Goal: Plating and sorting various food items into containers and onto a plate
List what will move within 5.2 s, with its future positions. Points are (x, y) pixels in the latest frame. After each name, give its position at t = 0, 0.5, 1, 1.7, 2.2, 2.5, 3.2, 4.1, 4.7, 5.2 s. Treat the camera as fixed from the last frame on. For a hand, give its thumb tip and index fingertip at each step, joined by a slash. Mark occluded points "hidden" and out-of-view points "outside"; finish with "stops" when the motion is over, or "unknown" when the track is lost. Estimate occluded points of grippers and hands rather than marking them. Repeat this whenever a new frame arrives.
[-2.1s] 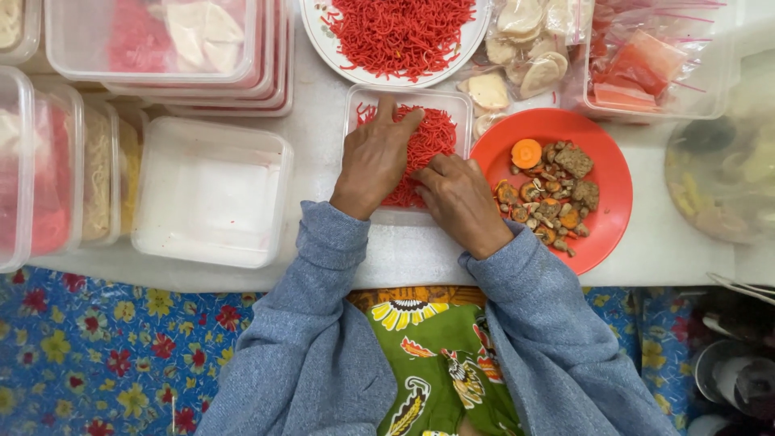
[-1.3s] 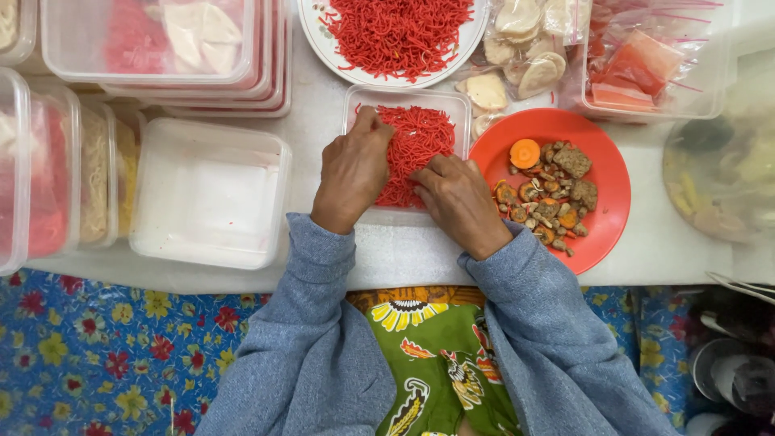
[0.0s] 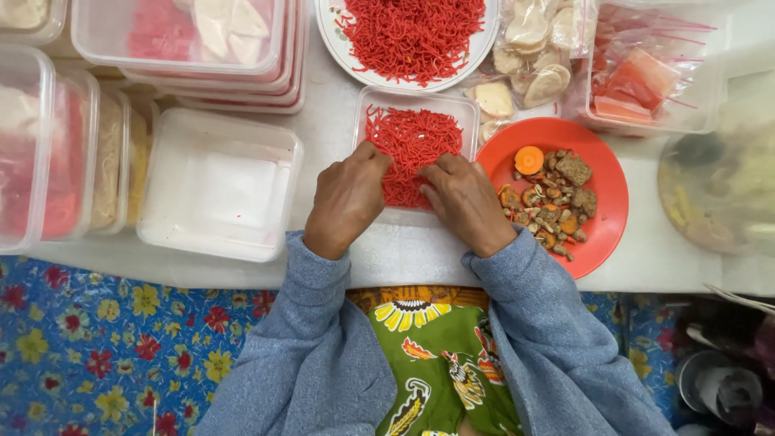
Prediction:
left hand: (367, 179)/(390, 168) (368, 166)/(388, 148) (367, 157)/(389, 136) (366, 159)/(389, 139) (370, 162)/(389, 139) (382, 152)/(395, 142) (384, 145)/(397, 144) (377, 162)/(395, 158) (374, 167)/(387, 167) (384, 179)/(405, 175)
right hand: (424, 190)/(419, 176) (423, 149)/(409, 136) (420, 140)/(393, 130) (420, 145)/(403, 123) (424, 146)/(406, 130) (427, 142)/(413, 129) (436, 146)/(421, 135) (438, 163)/(418, 159) (441, 166)/(417, 160) (440, 175)/(421, 166)

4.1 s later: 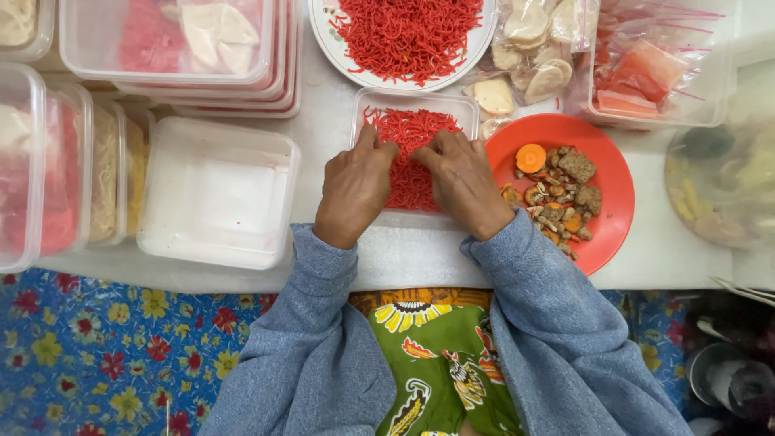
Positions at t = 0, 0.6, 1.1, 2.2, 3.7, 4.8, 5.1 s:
left hand: (374, 167)/(393, 162) (371, 172)/(385, 171) (381, 184)/(403, 179) (382, 187)/(402, 184) (377, 187)/(393, 183) (381, 189)/(397, 183) (371, 186)/(387, 180)
right hand: (436, 166)/(416, 163) (439, 169)/(415, 163) (439, 178)/(420, 169) (440, 183)/(423, 186) (438, 188)/(418, 183) (441, 187)/(419, 181) (445, 184)/(423, 173)

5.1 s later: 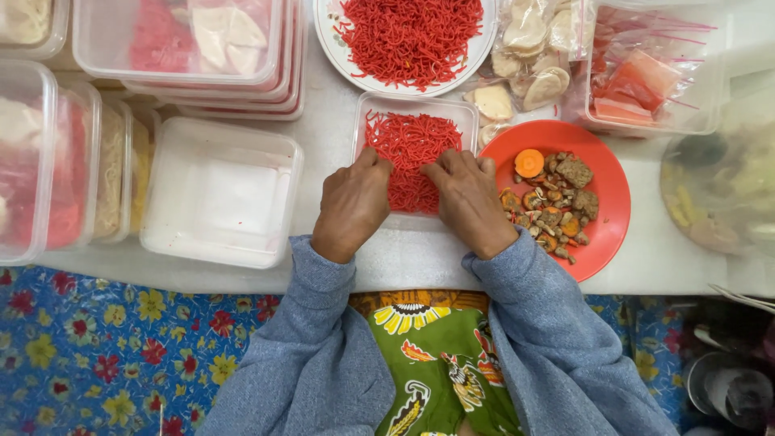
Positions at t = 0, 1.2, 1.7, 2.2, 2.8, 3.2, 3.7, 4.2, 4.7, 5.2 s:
left hand: (372, 188)/(387, 183) (384, 171)/(398, 160) (391, 166)/(408, 160) (397, 160)/(413, 155) (395, 175)/(408, 169) (397, 182)/(410, 177) (392, 184)/(400, 182) (398, 183)/(397, 180) (399, 188)/(403, 185) (401, 196)/(406, 191)
right hand: (445, 188)/(422, 177) (440, 171)/(421, 159) (456, 162)/(436, 148) (456, 168)/(437, 150) (441, 178)/(428, 164) (430, 193)/(427, 174) (427, 198)/(425, 183) (427, 198)/(425, 184) (425, 200)/(424, 184) (424, 206)/(426, 192)

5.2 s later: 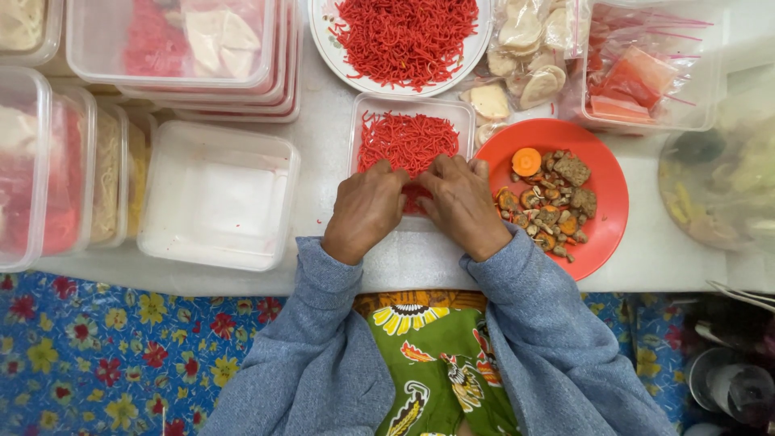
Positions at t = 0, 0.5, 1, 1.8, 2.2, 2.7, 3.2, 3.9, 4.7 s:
left hand: (398, 196)/(403, 191) (395, 198)/(404, 190) (388, 190)/(393, 181) (377, 168)/(386, 160) (378, 156)/(391, 143) (376, 149)/(388, 138) (380, 155)/(396, 143) (382, 161)/(399, 154) (420, 157)/(418, 157)
right hand: (422, 206)/(423, 191) (421, 203)/(420, 194) (420, 198)/(420, 185) (421, 168)/(417, 154) (432, 147)/(417, 137) (437, 138)/(414, 122) (432, 141)/(410, 132) (439, 151)/(425, 154) (458, 151)/(439, 141)

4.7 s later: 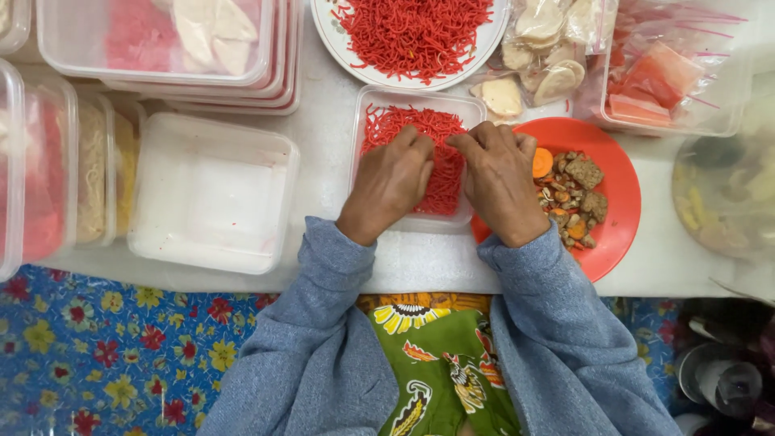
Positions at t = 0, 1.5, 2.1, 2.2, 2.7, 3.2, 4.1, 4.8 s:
left hand: (429, 161)/(426, 161) (409, 164)/(415, 146) (416, 172)/(421, 159) (425, 178)/(428, 168) (432, 180)/(428, 176) (410, 187)/(410, 175) (398, 181)/(403, 169) (400, 189)/(407, 184)
right hand: (470, 156)/(450, 146) (441, 167)/(442, 157) (443, 158)/(445, 151) (447, 160)/(443, 142) (459, 158)/(455, 140) (445, 187)/(447, 174) (443, 185)/(441, 166) (440, 192)/(437, 169)

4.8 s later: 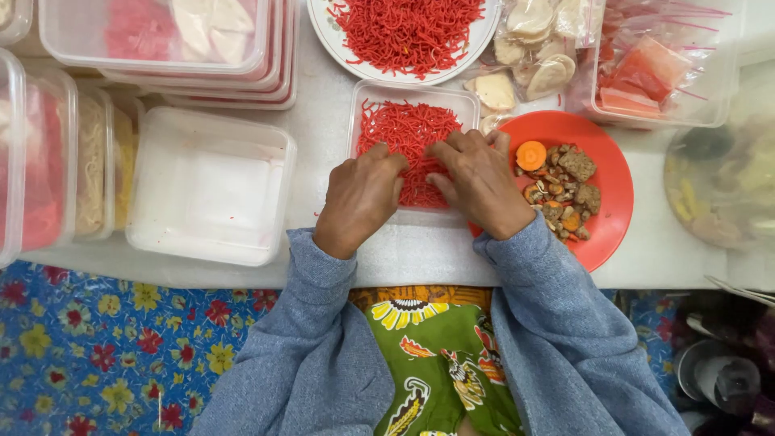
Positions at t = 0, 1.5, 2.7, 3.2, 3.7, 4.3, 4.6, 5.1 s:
left hand: (395, 180)/(402, 176) (390, 170)/(404, 173) (380, 168)/(404, 139) (373, 166)/(398, 125) (374, 160)/(400, 121) (386, 168)/(417, 139) (388, 168)/(415, 139) (390, 176)/(401, 162)
right hand: (434, 183)/(431, 160) (430, 188)/(430, 171) (423, 202)/(421, 177) (427, 186)/(424, 169) (425, 180)/(423, 160) (419, 190)/(417, 167) (419, 191)/(421, 176) (423, 202)/(424, 191)

